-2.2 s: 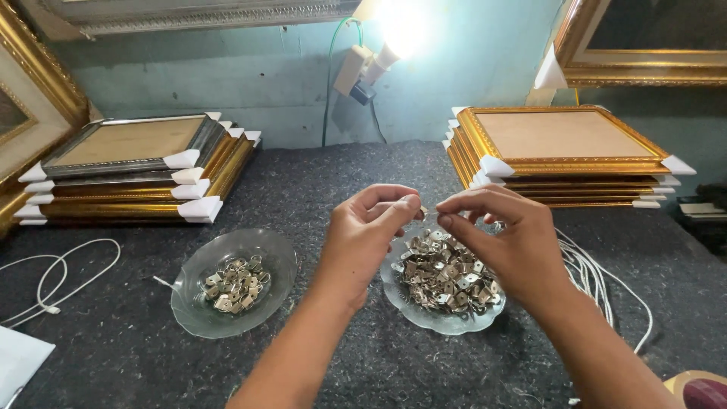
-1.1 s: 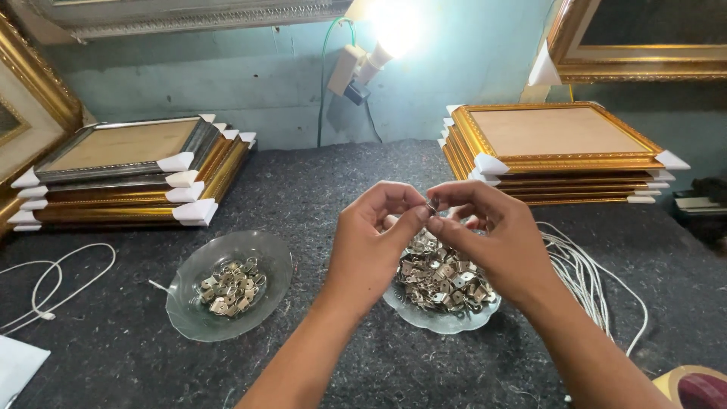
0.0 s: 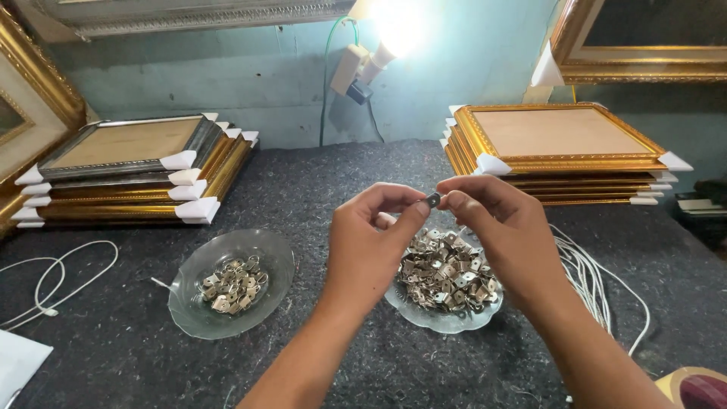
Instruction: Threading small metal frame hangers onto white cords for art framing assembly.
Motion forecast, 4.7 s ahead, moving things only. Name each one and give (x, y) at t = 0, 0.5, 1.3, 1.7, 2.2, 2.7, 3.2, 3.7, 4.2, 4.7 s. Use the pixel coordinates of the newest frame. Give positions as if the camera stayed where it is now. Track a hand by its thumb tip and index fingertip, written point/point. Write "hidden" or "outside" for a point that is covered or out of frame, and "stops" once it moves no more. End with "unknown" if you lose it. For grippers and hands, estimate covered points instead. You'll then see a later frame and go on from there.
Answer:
small metal frame hanger: (432, 201) (437, 205) (441, 217) (438, 209) (425, 200) (436, 208) (437, 213) (421, 197) (435, 187) (433, 194)
left hand: (425, 211)/(423, 201) (423, 210)/(434, 190) (443, 214)/(439, 206) (438, 211)/(435, 200) (425, 206)/(417, 201) (429, 206)/(428, 199) (429, 208)/(431, 207) (416, 197)/(414, 194) (438, 211)/(443, 198) (443, 215)/(418, 178)
right hand: (446, 194)/(438, 185) (445, 193)/(431, 208) (445, 200)/(433, 215) (444, 196)/(436, 216) (431, 212)/(443, 190) (434, 205)/(437, 197) (445, 202)/(434, 213) (421, 217)/(429, 197) (438, 200)/(445, 188) (433, 206)/(446, 181)

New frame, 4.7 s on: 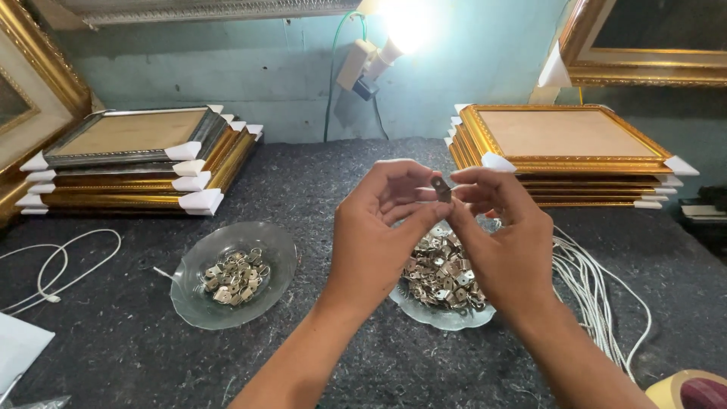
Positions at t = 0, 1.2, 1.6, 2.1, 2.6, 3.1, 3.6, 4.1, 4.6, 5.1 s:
small metal frame hanger: (442, 190) (430, 211) (440, 197) (439, 192) (443, 189) (447, 201) (440, 195) (437, 193) (441, 197) (434, 195)
left hand: (451, 211)/(427, 173) (425, 211)/(429, 214) (430, 208)/(439, 184) (428, 194)/(438, 184) (435, 197)/(444, 182) (445, 205)/(451, 199) (431, 198)/(434, 194) (435, 201)/(435, 200) (435, 203)/(440, 204) (430, 201)/(432, 201)
right hand: (441, 202)/(455, 177) (436, 227)/(434, 223) (436, 211)/(447, 198) (443, 209)/(441, 188) (444, 201)/(443, 199) (454, 197)/(453, 205) (454, 188)/(439, 192) (448, 197)/(449, 192) (451, 197)/(451, 208) (450, 192)/(448, 206)

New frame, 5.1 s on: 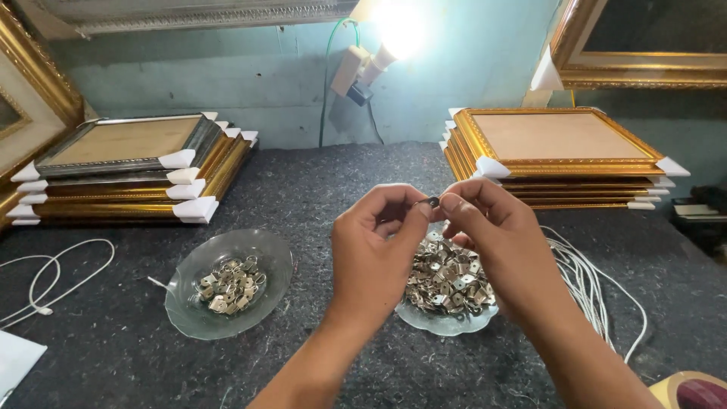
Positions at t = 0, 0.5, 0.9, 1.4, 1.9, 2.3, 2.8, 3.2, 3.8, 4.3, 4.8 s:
small metal frame hanger: (431, 202) (445, 201) (441, 196) (434, 216) (433, 229) (433, 207) (437, 200) (437, 204) (438, 195) (444, 203) (436, 196)
left hand: (426, 209)/(429, 209) (446, 213)/(439, 204) (438, 204)/(439, 194) (427, 211)/(433, 202) (427, 211)/(401, 199) (428, 209)/(427, 199) (432, 210)/(437, 194) (432, 212)/(417, 207) (430, 205)/(407, 193) (442, 213)/(419, 191) (429, 200)/(433, 193)
right hand: (446, 199)/(444, 213) (454, 191)/(457, 198) (447, 205)/(447, 187) (441, 218)/(438, 205) (443, 236)/(444, 230) (453, 213)/(454, 207) (440, 220)/(448, 217) (443, 217)/(439, 209) (445, 208)/(443, 172) (453, 207)/(458, 204) (455, 197)/(439, 189)

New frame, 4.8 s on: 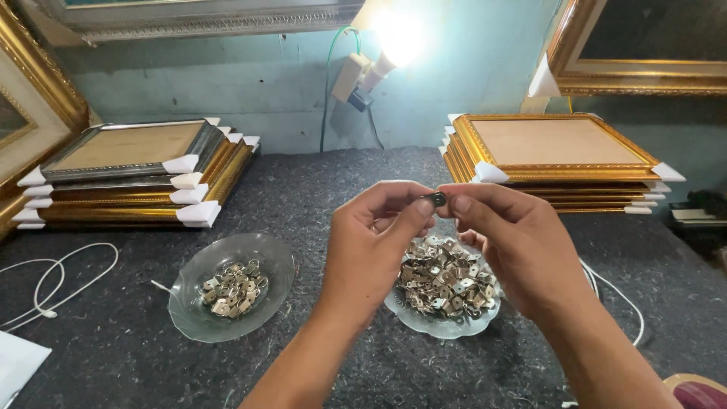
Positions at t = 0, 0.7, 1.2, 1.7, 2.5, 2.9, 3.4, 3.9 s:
small metal frame hanger: (436, 200) (435, 204) (436, 210) (440, 209) (448, 212) (461, 215) (444, 218) (382, 229)
left hand: (429, 204)/(433, 197) (431, 209)/(438, 205) (427, 215)/(436, 218) (433, 216)/(439, 220) (441, 211)/(442, 217) (451, 219)/(457, 212) (428, 218)/(433, 215) (378, 233)/(375, 229)
right hand: (454, 201)/(439, 193) (446, 212)/(447, 208) (443, 217)/(448, 221) (443, 216)/(451, 219) (460, 199)/(452, 220) (478, 200)/(465, 229) (466, 194)/(453, 233) (504, 215)/(471, 253)

